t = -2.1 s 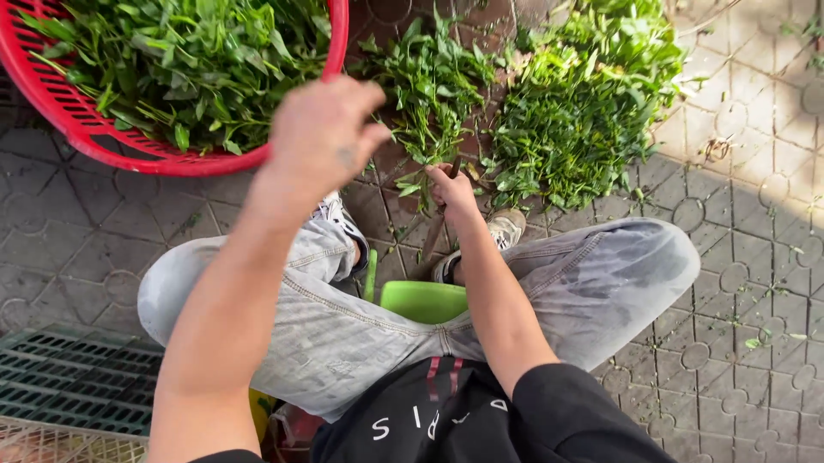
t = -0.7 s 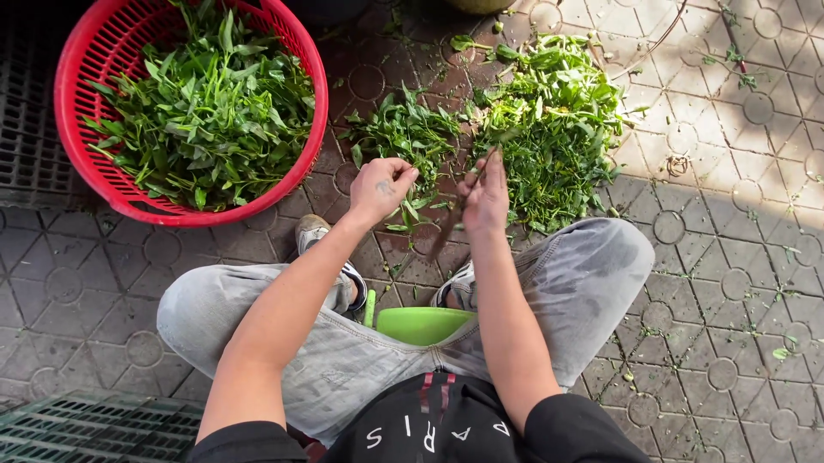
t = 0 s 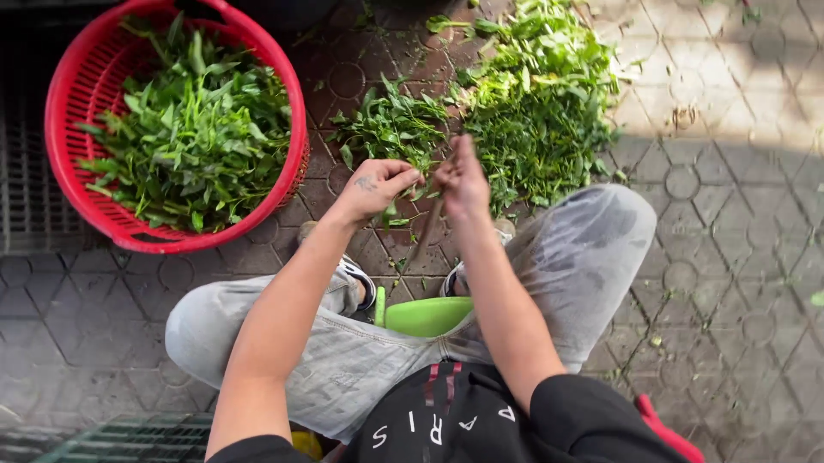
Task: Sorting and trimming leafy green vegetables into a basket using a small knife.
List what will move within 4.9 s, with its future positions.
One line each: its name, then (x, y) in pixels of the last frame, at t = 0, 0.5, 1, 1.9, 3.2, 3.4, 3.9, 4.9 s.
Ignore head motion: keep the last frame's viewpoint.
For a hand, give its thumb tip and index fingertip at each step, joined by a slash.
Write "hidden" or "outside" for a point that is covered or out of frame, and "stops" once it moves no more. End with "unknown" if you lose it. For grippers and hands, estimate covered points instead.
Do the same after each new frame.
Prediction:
small knife with dark handle: (434, 212) (431, 207) (414, 171) (445, 183) (444, 200) hidden hidden (440, 207)
left hand: (420, 176)/(424, 183) (208, 134)/(161, 110) (261, 180)/(244, 137) (378, 155)/(379, 152) (236, 130)/(213, 99) (212, 138)/(191, 106) (167, 104)/(159, 110) (395, 168)/(395, 166)
right hand: (469, 139)/(454, 145) (463, 143)/(452, 154) (404, 172)/(408, 168) (415, 181)/(413, 171) (450, 148)/(472, 149) (388, 227)/(381, 204) (414, 178)/(413, 168) (426, 150)/(418, 142)

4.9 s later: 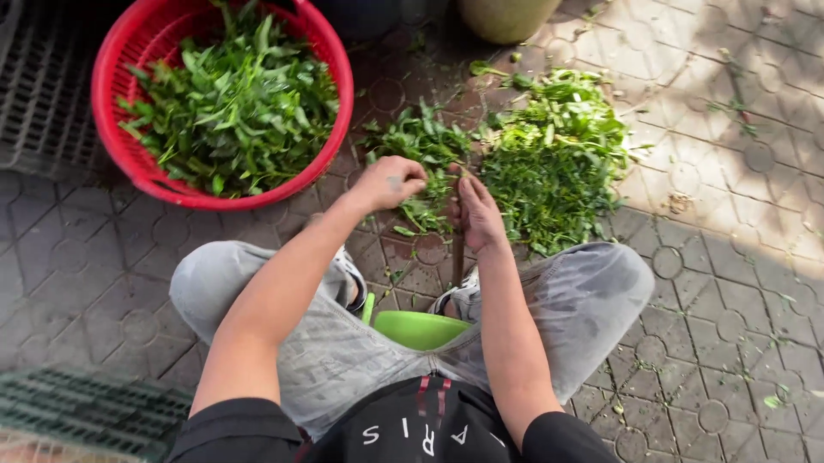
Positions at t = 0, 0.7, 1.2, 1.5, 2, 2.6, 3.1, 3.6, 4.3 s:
small knife with dark handle: (458, 231) (476, 217) (465, 221) (388, 182) (392, 160) hidden hidden (459, 217) (447, 231)
leafy green sprig: hidden hidden (202, 77) (215, 71) (347, 147) hidden hidden hidden hidden
left hand: (427, 185)/(426, 183) (287, 123)/(280, 102) (192, 49)/(195, 46) (203, 57)/(207, 55) (331, 127)/(339, 125) (408, 246)/(404, 256) (378, 199)/(382, 171) (389, 176)/(385, 170) (425, 197)/(419, 207)
right hand: (460, 176)/(453, 167) (517, 173)/(490, 181) (465, 179)/(466, 185) (360, 152)/(357, 146) (367, 130)/(363, 131) (354, 99)/(357, 51) (420, 233)/(430, 227) (442, 201)/(441, 199) (442, 187)/(439, 185)

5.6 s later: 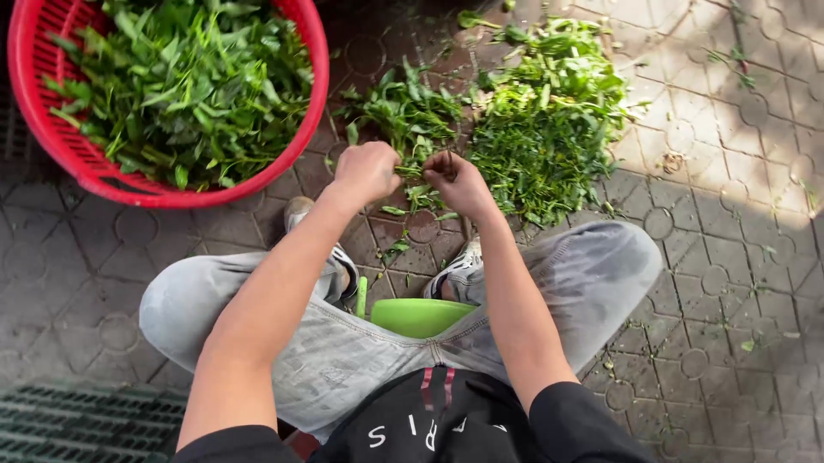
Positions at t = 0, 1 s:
small knife with dark handle: (456, 193) (479, 214)
right hand: (422, 174)/(423, 167) (483, 158)/(484, 158)

